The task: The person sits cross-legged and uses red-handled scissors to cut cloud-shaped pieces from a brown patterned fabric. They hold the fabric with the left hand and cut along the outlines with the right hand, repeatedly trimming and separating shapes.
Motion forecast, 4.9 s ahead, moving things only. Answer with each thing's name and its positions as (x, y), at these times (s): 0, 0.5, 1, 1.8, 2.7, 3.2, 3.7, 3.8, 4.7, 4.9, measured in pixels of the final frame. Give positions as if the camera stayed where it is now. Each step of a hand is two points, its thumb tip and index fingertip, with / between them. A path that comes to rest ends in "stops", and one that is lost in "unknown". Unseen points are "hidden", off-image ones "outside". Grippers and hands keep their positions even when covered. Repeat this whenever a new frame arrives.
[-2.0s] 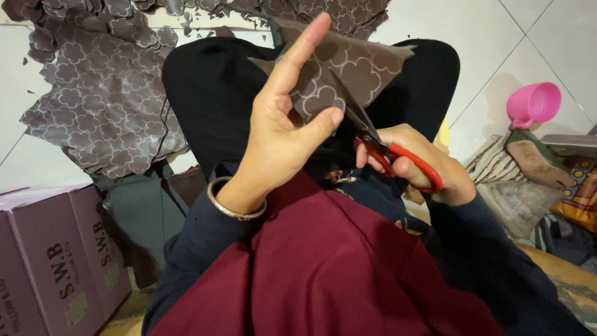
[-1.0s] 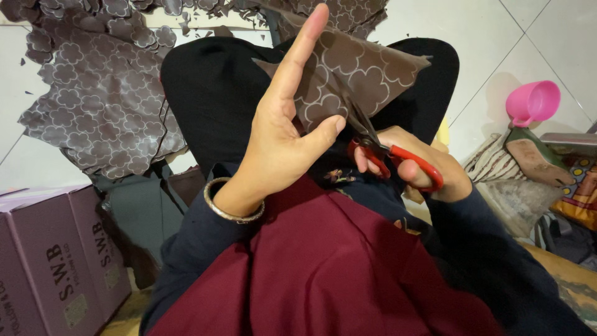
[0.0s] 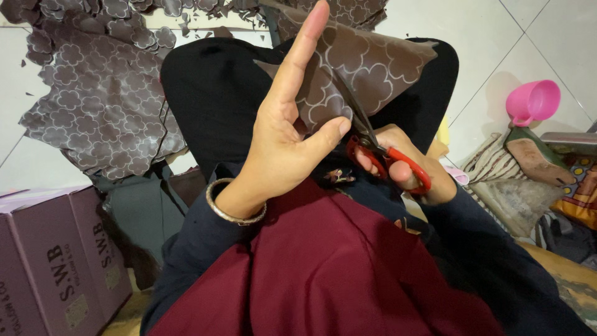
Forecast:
red-handled scissors: (371, 143) (375, 146) (368, 136) (350, 136) (393, 145) (381, 146) (371, 151) stops
small brown patterned fabric piece: (351, 69) (358, 75) (354, 63) (335, 65) (326, 71) (322, 74) stops
left hand: (344, 124)/(312, 32) (344, 133)/(327, 20) (336, 102)/(311, 15) (311, 77)/(314, 41) (315, 95)/(317, 46) (321, 99)/(316, 45) (328, 95)/(315, 51) (328, 96)/(314, 52) (330, 101)/(315, 53) (329, 103)/(315, 56)
right hand: (412, 172)/(379, 170) (411, 169)/(381, 171) (387, 162)/(363, 160) (364, 159)/(340, 159) (442, 160)/(400, 181) (415, 173)/(380, 169) (407, 180)/(372, 171) (405, 181)/(371, 171) (412, 184)/(372, 180) (413, 184)/(377, 180)

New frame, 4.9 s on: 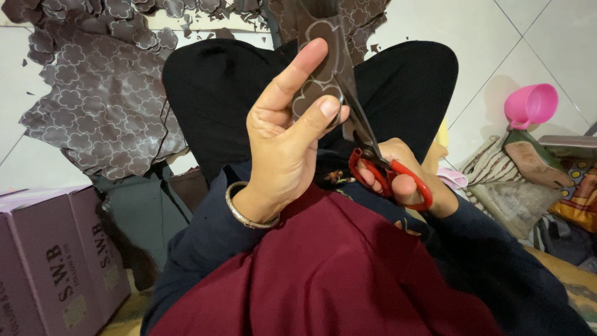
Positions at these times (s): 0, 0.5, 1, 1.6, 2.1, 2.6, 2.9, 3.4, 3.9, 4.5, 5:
red-handled scissors: (373, 154) (380, 155) (392, 150) (417, 151) (412, 157) (415, 156) (414, 154) (397, 149) (390, 148) (386, 151) (378, 151)
small brown patterned fabric piece: (324, 75) (329, 77) (334, 82) (321, 85) (328, 94) (330, 82) (329, 78) (317, 73) (319, 74) (312, 72) (311, 65)
left hand: (332, 104)/(318, 57) (333, 107)/(324, 57) (338, 112)/(333, 60) (319, 108)/(320, 55) (324, 112)/(333, 73) (322, 102)/(319, 44) (325, 101)/(306, 39) (319, 89)/(292, 39) (323, 96)/(298, 39) (316, 92)/(299, 45) (306, 77)/(307, 59)
right hand: (415, 185)/(377, 182) (419, 181)/(388, 180) (431, 178)/(393, 171) (462, 183)/(414, 176) (456, 182)/(416, 180) (466, 172)/(423, 189) (465, 168)/(417, 190) (439, 175)/(397, 182) (435, 170)/(389, 184) (438, 166)/(389, 191) (423, 168)/(380, 190)

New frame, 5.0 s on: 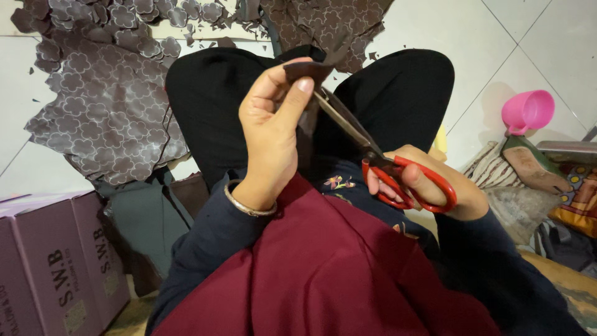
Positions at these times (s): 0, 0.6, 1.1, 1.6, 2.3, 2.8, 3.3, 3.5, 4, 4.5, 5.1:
red-handled scissors: (376, 156) (398, 119) (380, 140) (377, 140) (380, 144) (380, 144) (379, 140) (382, 129) (393, 76) (373, 127) (371, 138)
small brown patterned fabric piece: (310, 73) (325, 97) (336, 119) (343, 122) (344, 127) (340, 127) (339, 117) (337, 106) (329, 105) (288, 61) (296, 65)
left hand: (305, 84)/(306, 67) (316, 98)/(282, 34) (328, 115)/(275, 19) (329, 116)/(272, 31) (330, 119)/(273, 31) (326, 120)/(270, 27) (325, 115)/(268, 29) (328, 105)/(288, 38) (332, 107)/(336, 100) (290, 75)/(291, 68) (292, 80)/(288, 68)
right hand: (420, 173)/(379, 195) (415, 160)/(385, 140) (414, 168)/(368, 159) (423, 169)/(376, 165) (428, 173)/(382, 171) (431, 172)/(371, 172) (420, 171)/(366, 162) (364, 158)/(363, 135) (365, 101)/(371, 84) (377, 156)/(374, 153) (374, 162)/(371, 159)

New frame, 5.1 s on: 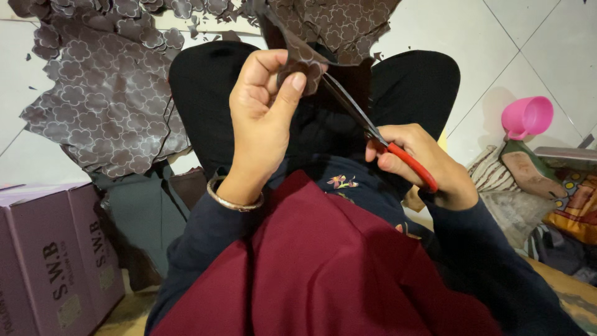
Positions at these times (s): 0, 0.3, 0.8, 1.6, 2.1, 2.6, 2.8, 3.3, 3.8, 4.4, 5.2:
red-handled scissors: (375, 138) (375, 143) (376, 152) (376, 162) (373, 169) (371, 169) (372, 170) (395, 173) (412, 151) (396, 150) (379, 145)
small brown patterned fabric piece: (304, 62) (306, 69) (314, 85) (333, 91) (341, 96) (348, 101) (348, 101) (328, 90) (328, 94) (343, 100) (348, 107)
left hand: (300, 77)/(296, 64) (306, 92)/(282, 60) (311, 105)/(327, 82) (337, 116)/(345, 74) (338, 121)/(352, 75) (338, 122)/(358, 78) (338, 124)/(359, 79) (312, 114)/(338, 59) (321, 114)/(343, 62) (340, 125)/(329, 40) (350, 134)/(331, 35)
right hand: (379, 163)/(374, 159) (384, 169)/(376, 166) (380, 179)/(371, 168) (386, 193)/(369, 182) (387, 198)/(369, 189) (386, 196)/(383, 195) (386, 196)/(385, 194) (441, 207)/(405, 193) (463, 181)/(422, 176) (438, 179)/(394, 175) (427, 176)/(379, 172)

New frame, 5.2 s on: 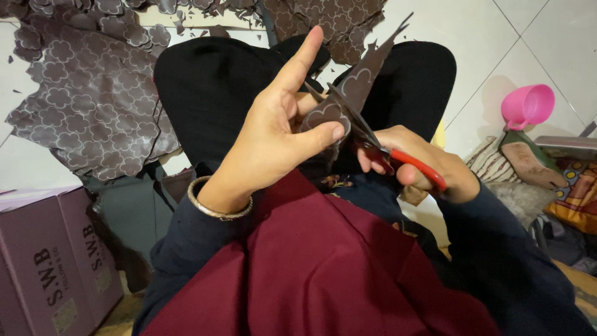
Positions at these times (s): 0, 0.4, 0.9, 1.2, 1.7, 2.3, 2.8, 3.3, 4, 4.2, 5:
red-handled scissors: (372, 142) (369, 142) (366, 140) (365, 139) (373, 143) (366, 132) (372, 135) (377, 140) (387, 144) stops
small brown patterned fabric piece: (338, 105) (336, 106) (336, 106) (336, 106) (331, 114) (329, 100) (323, 106) (322, 107) (320, 111) stops
left hand: (341, 132)/(318, 29) (339, 131)/(309, 32) (345, 127)/(302, 24) (350, 124)/(304, 15) (334, 138)/(314, 34) (334, 102)/(314, 102) (336, 108)/(318, 86) (336, 117)/(304, 90) (336, 124)/(307, 75) (332, 127)/(311, 70) (332, 127)/(325, 54)
right hand: (419, 175)/(374, 169) (419, 176)/(372, 172) (414, 175)/(372, 173) (409, 172)/(368, 170) (423, 172)/(384, 167) (402, 168)/(364, 158) (415, 167)/(365, 158) (378, 160)/(376, 161) (374, 152)/(381, 159) (373, 150)/(378, 160) (404, 164)/(388, 164)

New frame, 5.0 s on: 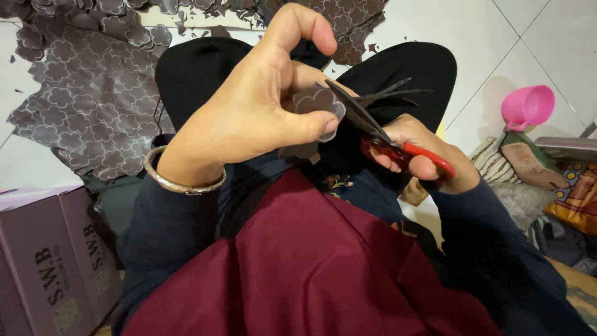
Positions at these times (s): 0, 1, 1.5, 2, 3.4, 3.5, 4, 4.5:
red-handled scissors: (385, 143) (361, 119) (401, 77) (412, 86) (457, 62) (480, 57) (537, 41) (528, 40)
small brown patterned fabric piece: (318, 108) (317, 85) (273, 62) hidden hidden hidden hidden hidden
large brown patterned fabric sheet: (341, 19) (341, 19) (341, 19) (341, 19) (371, 47) (389, 49) (405, 45) (319, 46)
left hand: (333, 126)/(327, 53) (327, 89)/(315, 29) (267, 41)/(261, 19) (210, 1)/outside (293, 109)/(298, 122) (286, 103)/(302, 120) (290, 121)/(310, 108) (305, 104)/(316, 119)
right hand: (405, 163)/(389, 164) (413, 138)/(366, 156) (382, 99)/(373, 109) (396, 102)/(383, 116) (403, 79)/(413, 37) (417, 82)/(430, 34) (454, 75)/(466, 11) (468, 53)/(472, 41)

